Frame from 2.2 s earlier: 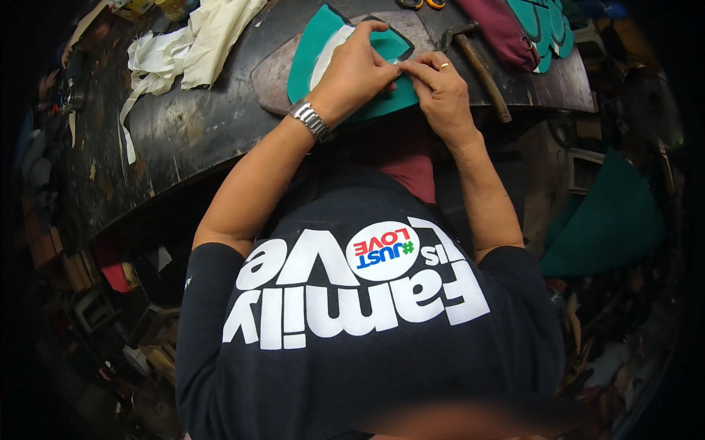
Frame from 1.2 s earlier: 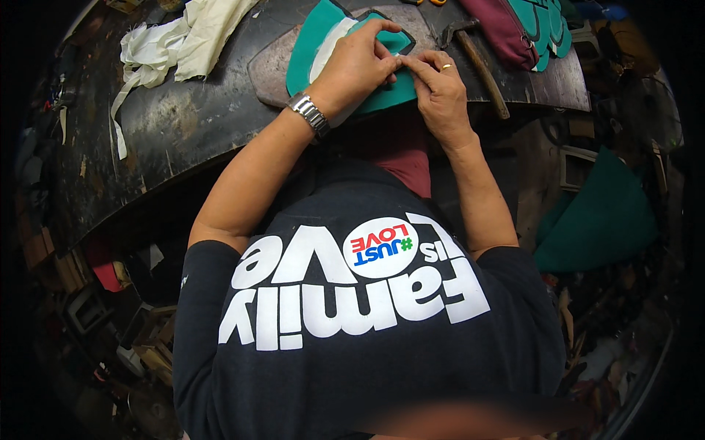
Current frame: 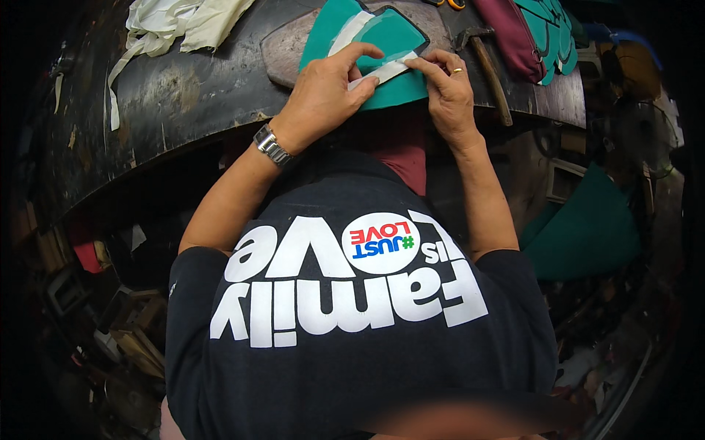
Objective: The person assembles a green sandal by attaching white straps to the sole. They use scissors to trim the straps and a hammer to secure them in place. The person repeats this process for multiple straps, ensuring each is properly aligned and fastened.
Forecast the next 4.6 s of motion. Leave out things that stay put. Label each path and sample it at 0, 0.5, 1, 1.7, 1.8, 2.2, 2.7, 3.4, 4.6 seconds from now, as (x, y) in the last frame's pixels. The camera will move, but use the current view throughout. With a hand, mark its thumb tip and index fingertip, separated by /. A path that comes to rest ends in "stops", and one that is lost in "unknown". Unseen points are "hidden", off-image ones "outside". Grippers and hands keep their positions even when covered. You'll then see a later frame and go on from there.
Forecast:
short white fabric strip: (386, 70) (382, 71) (392, 71) (383, 75) (382, 76) (367, 82) (363, 81) (348, 85) (329, 79)
left hand: (375, 80)/(378, 56) (373, 82)/(381, 61) (392, 75)/(395, 62) (373, 82)/(376, 66) (373, 83)/(375, 65) (348, 89)/(351, 64) (344, 87)/(350, 61) (341, 86)/(342, 56) (332, 77)/(328, 42)
right hand: (429, 75)/(409, 60) (426, 83)/(407, 64) (414, 80)/(408, 62) (407, 89)/(400, 71) (405, 93)/(397, 73) (392, 109)/(383, 82) (398, 117)/(380, 81) (380, 128)/(352, 89) (364, 127)/(340, 85)

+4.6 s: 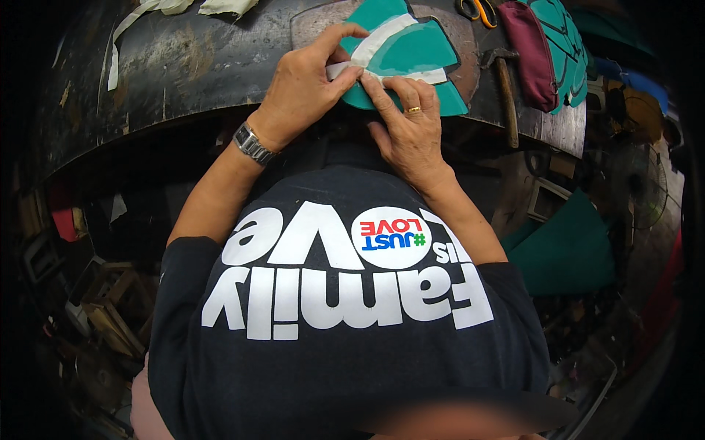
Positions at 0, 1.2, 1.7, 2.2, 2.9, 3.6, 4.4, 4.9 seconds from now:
short white fabric strip: (355, 71) (355, 68) (374, 75) (362, 70) (349, 69) (343, 76) (333, 112) (338, 127)
orange-handled scissors: (475, 9) (475, 9) (475, 9) outside (418, 152) (404, 146) outside outside
wooden-handled hammer: (507, 92) (507, 92) (507, 92) (507, 92) (507, 92) (507, 92) (511, 84) (514, 80)
left hand: (359, 70)/(363, 34) (357, 63)/(366, 25) (364, 71)/(376, 42) (359, 71)/(370, 36) (355, 77)/(357, 64) (350, 80)/(353, 69) (328, 120)/(349, 101) (356, 102)/(346, 100)
right hand: (377, 125)/(366, 79) (376, 123)/(363, 76) (393, 101)/(389, 75) (467, 1)/outside (460, 169)/(409, 141) (425, 162)/(402, 144) (471, 2)/outside (505, 103)/(517, 79)

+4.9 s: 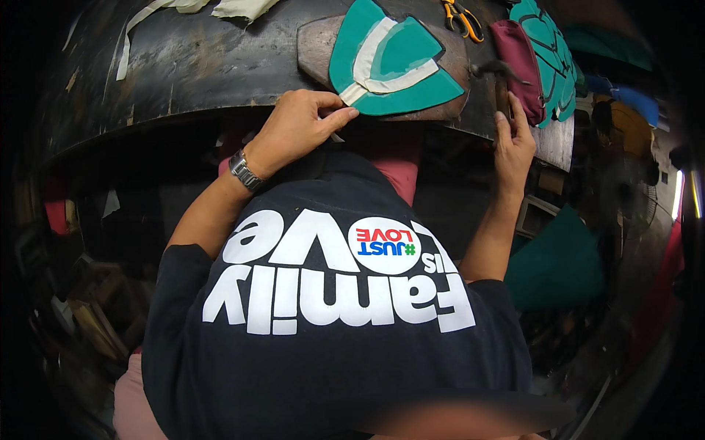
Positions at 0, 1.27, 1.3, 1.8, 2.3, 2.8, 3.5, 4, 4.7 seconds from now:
green shoe upper: (390, 62) (391, 63) (391, 64) (386, 67) (383, 69) (383, 70) (397, 72) outside outside
short white fabric strip: (335, 134) (338, 132) (337, 133) (333, 139) (330, 139) (327, 142) (344, 149) (303, 86) (331, 70)
wooden-handled hammer: (502, 93) (462, 94) (466, 92) (416, 97) (418, 60) (472, 60) (494, 102) stops
left hand: (352, 111)/(343, 109) (353, 104)/(349, 116) (352, 105)/(349, 117) (349, 109)/(346, 122) (347, 111)/(344, 127) (344, 115)/(342, 129) (357, 120)/(356, 130) (316, 54)/(318, 37) (314, 65)/(326, 56)
right hand: (494, 117)/(506, 93) (452, 119)/(466, 86) (457, 118)/(472, 84) (408, 132)/(414, 94) (417, 80)/(423, 40) (467, 81)/(480, 53) (429, 114)/(414, 82) outside (502, 26)/(523, 23)

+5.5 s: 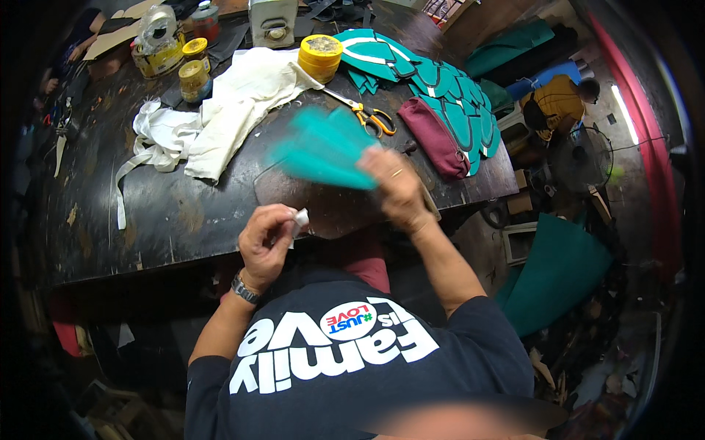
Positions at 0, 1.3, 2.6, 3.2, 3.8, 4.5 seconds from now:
green shoe upper: (325, 148) (270, 181) (309, 186) stops
short white fabric strip: (300, 219) (347, 233) (305, 191) (295, 189) (296, 188) (314, 190)
left hand: (286, 224)/(288, 214) (282, 224)/(294, 208) (284, 212)/(283, 200) (283, 215)/(282, 200) (292, 218)/(293, 187) (295, 224)/(293, 184)
right hand: (383, 175)/(366, 159) (341, 208)/(338, 204) (313, 190)/(310, 192) (291, 185)/(296, 189) (293, 190)/(300, 194) (321, 186)/(330, 192)

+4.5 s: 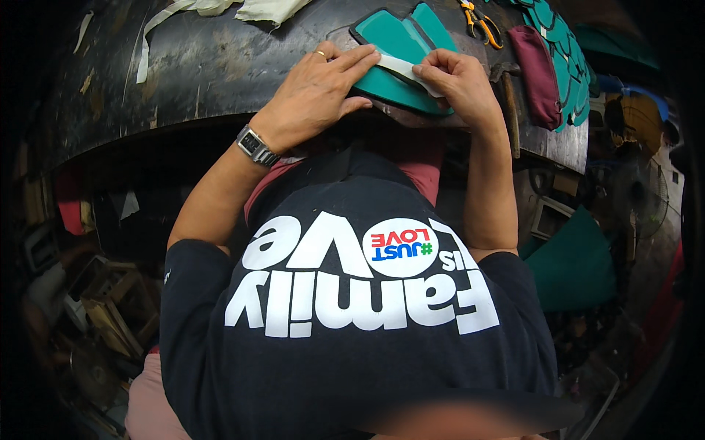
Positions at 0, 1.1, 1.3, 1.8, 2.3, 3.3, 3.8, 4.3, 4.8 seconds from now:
left hand: (365, 100)/(378, 53) (373, 128)/(413, 77) (374, 129)/(412, 76) (370, 134)/(425, 85) (372, 129)/(427, 86) (382, 121)/(424, 83) (372, 118)/(402, 69) (365, 107)/(387, 54) (373, 110)/(398, 51)
right hand: (412, 67)/(419, 77) (431, 92)/(435, 97) (431, 92)/(435, 95) (437, 106)/(440, 98) (444, 91)/(447, 91) (424, 106)/(434, 85) (384, 112)/(405, 74) (406, 112)/(432, 80) (383, 120)/(406, 84)

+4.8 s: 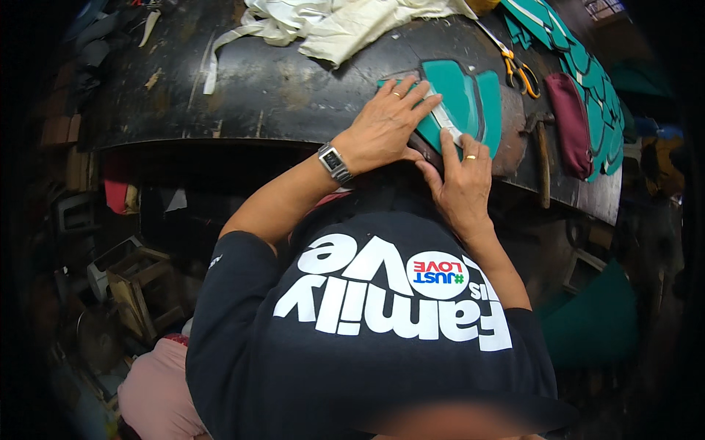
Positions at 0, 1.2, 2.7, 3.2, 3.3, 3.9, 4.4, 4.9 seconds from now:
green shoe upper: (452, 110) (450, 95) (450, 95) (450, 95) (450, 95) (450, 95) (451, 92) (448, 124)
short white fabric strip: (443, 117) (446, 94) (446, 94) (446, 94) (446, 94) (446, 94) (429, 70) (431, 109)
long white fabric strip: (217, 44) (292, 84) (539, 118) (447, 204) (461, 194) (449, 188) (490, 164) (481, 172)
left hand: (416, 152)/(442, 99) (287, 79)/(304, 76) (297, 23)/(305, 17) (442, 170)/(462, 136) (446, 196)/(474, 163) (432, 167)/(428, 162) (473, 128)/(475, 102) (421, 128)/(447, 122)
right hand: (424, 163)/(446, 131) (340, 113)/(323, 78) (652, 251)/(654, 247) (499, 171)/(477, 199) (476, 164)/(459, 205) (459, 171)/(443, 175) (498, 159)/(496, 152) (489, 156)/(487, 152)

